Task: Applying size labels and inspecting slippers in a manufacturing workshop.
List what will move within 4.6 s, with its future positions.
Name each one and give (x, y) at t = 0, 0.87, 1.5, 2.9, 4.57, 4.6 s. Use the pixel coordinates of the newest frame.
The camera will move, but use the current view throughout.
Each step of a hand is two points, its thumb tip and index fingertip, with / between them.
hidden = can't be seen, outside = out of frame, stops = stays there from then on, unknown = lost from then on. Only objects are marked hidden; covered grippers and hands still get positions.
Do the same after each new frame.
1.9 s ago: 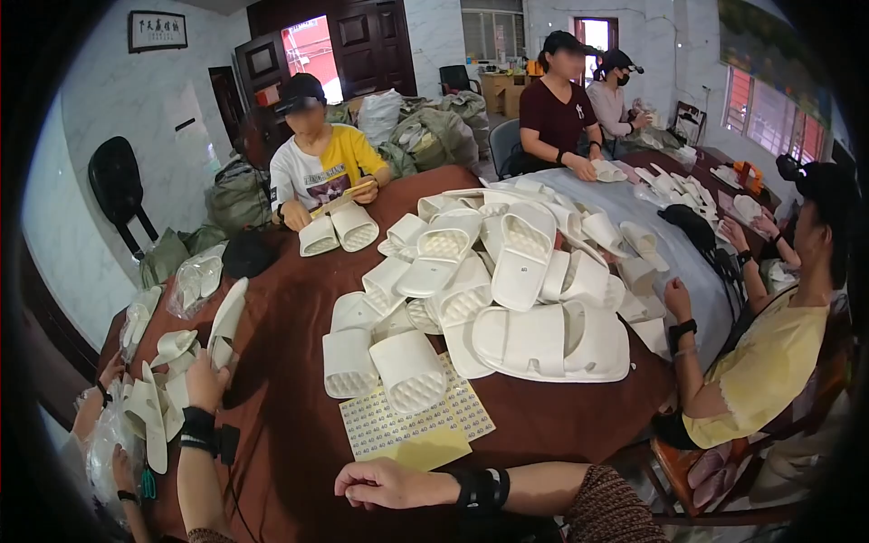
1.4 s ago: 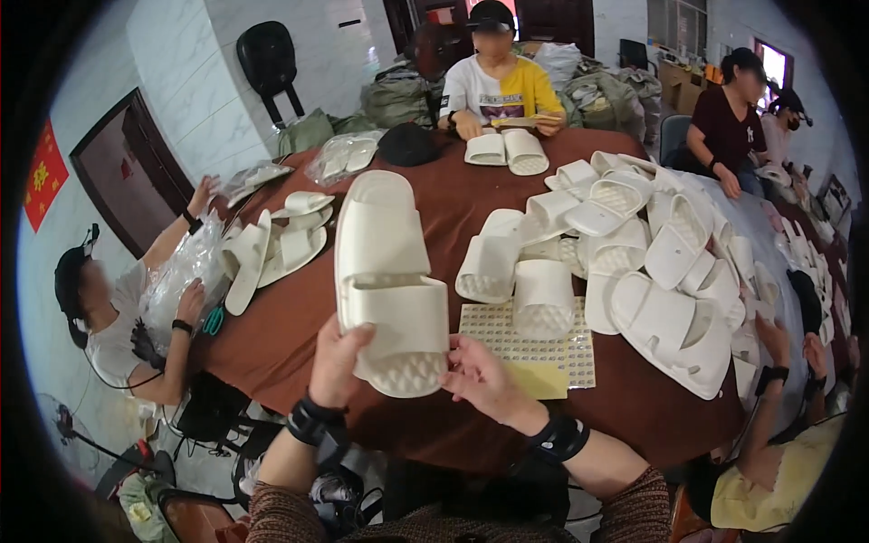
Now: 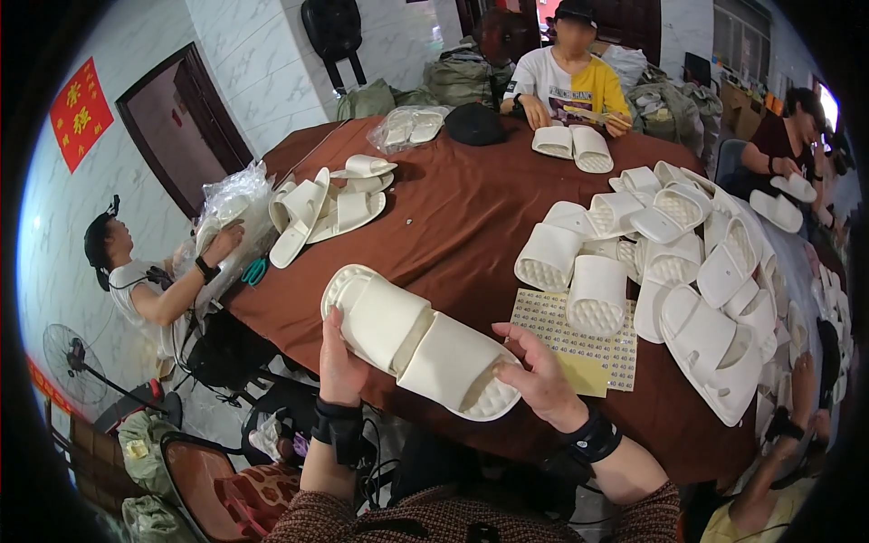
white slipper with size 45 label: (394, 330) (373, 327) (353, 319) (414, 346) (393, 340) (393, 340)
white slipper with size 38 label: (432, 350) (415, 342) (456, 318) (499, 384) (491, 338) (493, 338)
left hand: (331, 307)/(354, 294) (307, 308)/(327, 292) (281, 298)/(302, 286) (437, 422)/(430, 377) (432, 429)/(417, 396) (437, 430)/(423, 395)
right hand: (497, 373)/(492, 329) (478, 372)/(477, 351) (530, 318)/(517, 315) (552, 304)/(544, 301) (483, 251)/(487, 254) (484, 252)/(488, 253)

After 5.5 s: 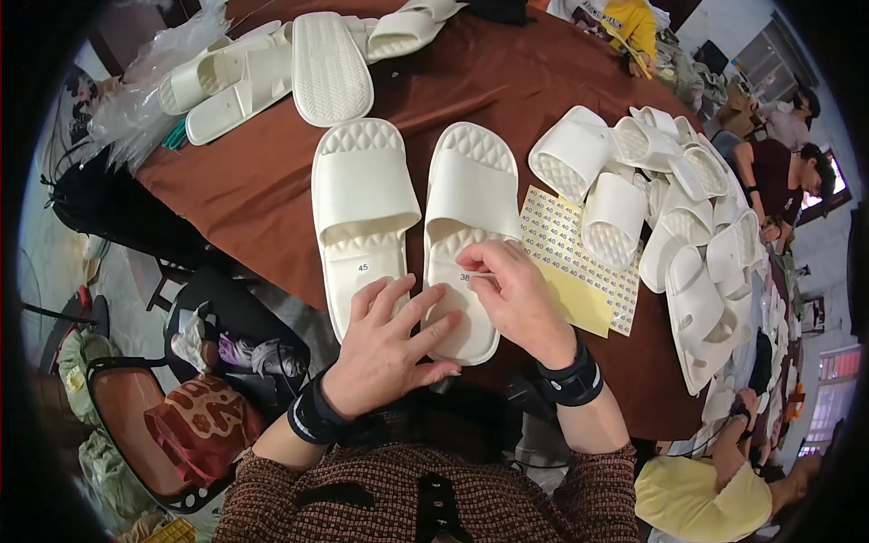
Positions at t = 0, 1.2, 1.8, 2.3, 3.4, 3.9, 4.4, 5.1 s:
left hand: (453, 366)/(454, 318) (441, 368)/(433, 315) (432, 359)/(442, 306) (437, 367)/(421, 311) (456, 365)/(456, 320) (453, 365)/(456, 316) (453, 369)/(455, 321) (453, 372)/(455, 318)
right hand: (478, 276)/(468, 261) (446, 275)/(443, 255) (441, 271)/(440, 251) (440, 275)/(437, 247) (462, 285)/(453, 258) (475, 271)/(462, 254) (478, 275)/(474, 261) (473, 274)/(464, 255)

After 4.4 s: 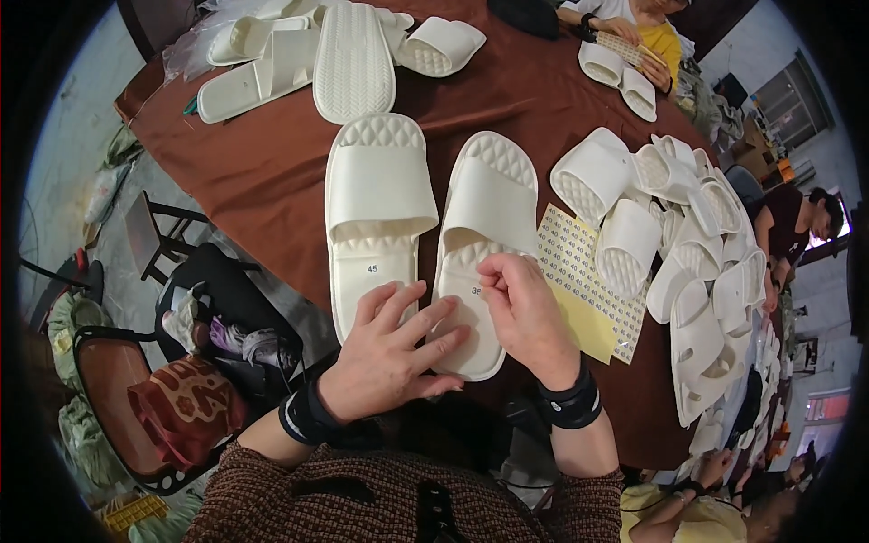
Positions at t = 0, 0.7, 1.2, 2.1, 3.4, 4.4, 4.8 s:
right hand: (490, 288)/(488, 273) (485, 287)/(479, 266) (487, 293)/(480, 273) (492, 293)/(480, 275) (490, 293)/(479, 272) (504, 308)/(499, 294) (502, 307)/(502, 292)

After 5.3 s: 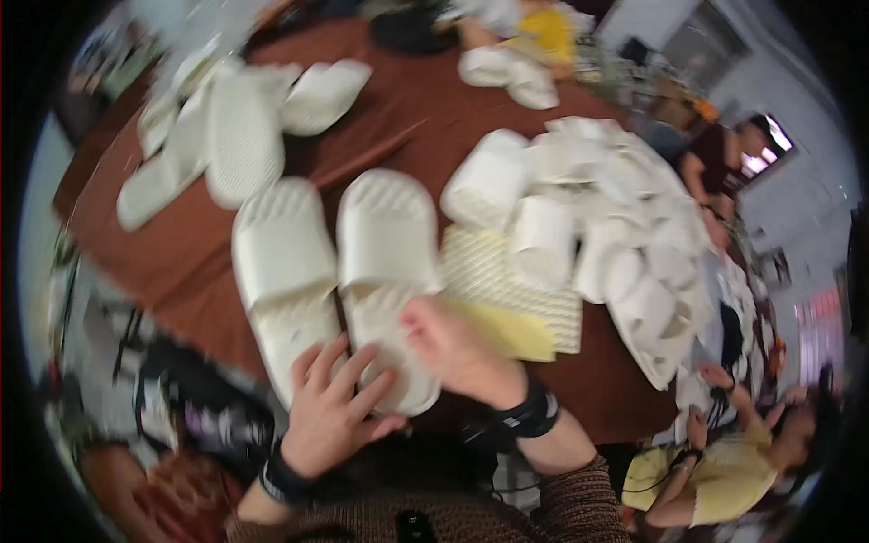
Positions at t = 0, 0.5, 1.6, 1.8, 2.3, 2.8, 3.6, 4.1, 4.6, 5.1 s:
white slipper with size 45 label: (289, 292) (289, 292) (289, 292) (289, 292) (289, 292) (289, 292) (272, 298) (220, 228) (292, 249) (320, 264)
white slipper with size 38 label: (390, 288) (390, 288) (390, 288) (390, 288) (390, 288) (386, 295) (395, 305) (357, 299) (339, 274) (367, 282)
left hand: (394, 420)/(384, 377) (379, 415)/(369, 365) (373, 412)/(364, 365) (372, 407)/(366, 365) (390, 411)/(377, 371) (394, 414)/(377, 374) (267, 378)/(283, 386) (289, 381)/(284, 352) (361, 383)/(352, 356) (411, 385)/(407, 380)
right hand: (410, 330)/(409, 319) (380, 332)/(384, 319) (383, 334)/(377, 314) (384, 332)/(380, 318) (408, 352)/(401, 339) (384, 268)/(385, 214) (424, 287)/(453, 256) (452, 290)/(458, 297) (455, 341)/(426, 322) (496, 351)/(461, 325)

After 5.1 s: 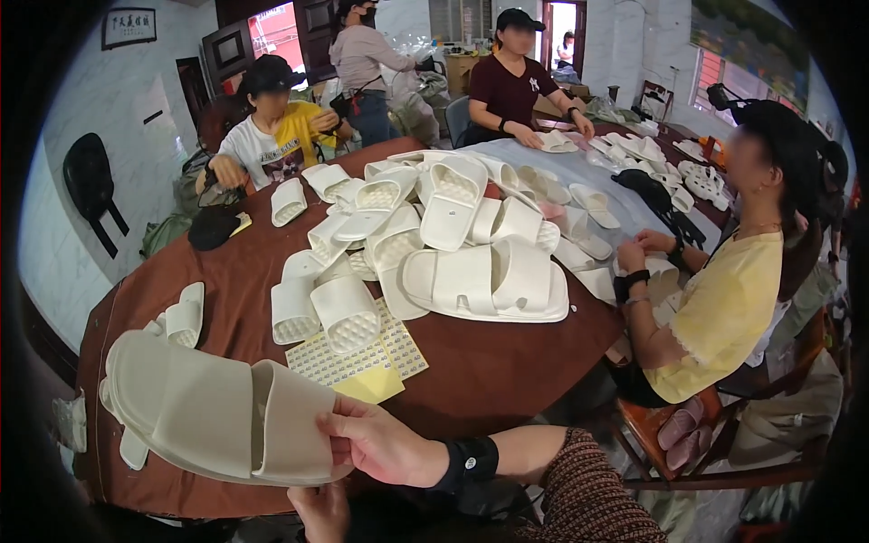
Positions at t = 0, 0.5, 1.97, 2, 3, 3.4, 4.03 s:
white slipper with size 45 label: (215, 418) (223, 394) (440, 196) (440, 194) (426, 204) (434, 222) (434, 222)
white slipper with size 38 label: (244, 414) (258, 396) (453, 210) (453, 207) (444, 212) stops
left hand: (328, 464)/(327, 463) (335, 472)/(319, 448) (272, 471)/(273, 463) (272, 471)/(273, 463) (277, 471)/(279, 466) stops
right hand: (318, 411)/(299, 407) (330, 400)/(309, 393) (495, 230)/(496, 223) (495, 225)/(496, 216) (501, 234)/(507, 202) (478, 320)/(455, 260) (475, 303)/(456, 245)

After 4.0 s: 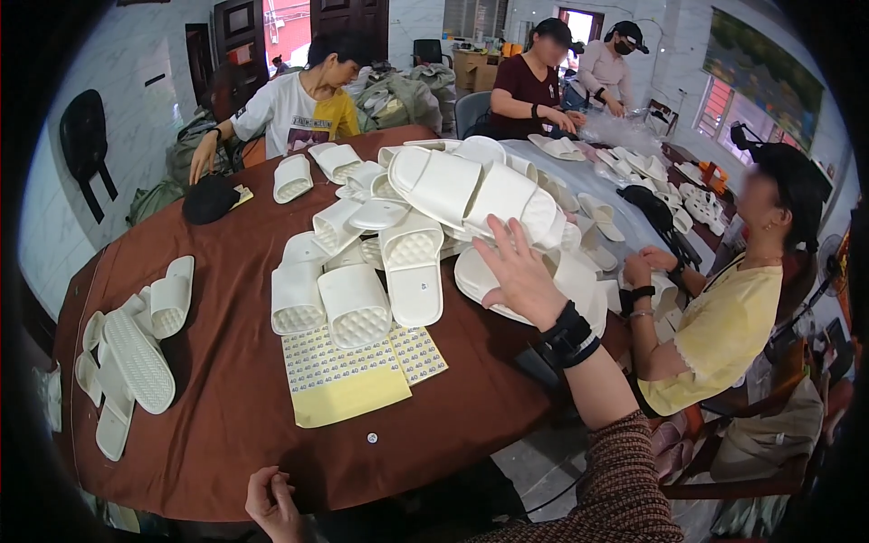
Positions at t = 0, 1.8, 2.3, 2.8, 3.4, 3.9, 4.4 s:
white slipper with string attached: (137, 360) (137, 360) (137, 360) (137, 360) (137, 360) (141, 355) (109, 353)
left hand: (274, 474)/(276, 467) (277, 475)/(278, 469) (281, 476)/(280, 473) (279, 478)/(279, 472) (191, 418)/(167, 400) (190, 383)/(152, 361) (137, 386)/(125, 360)

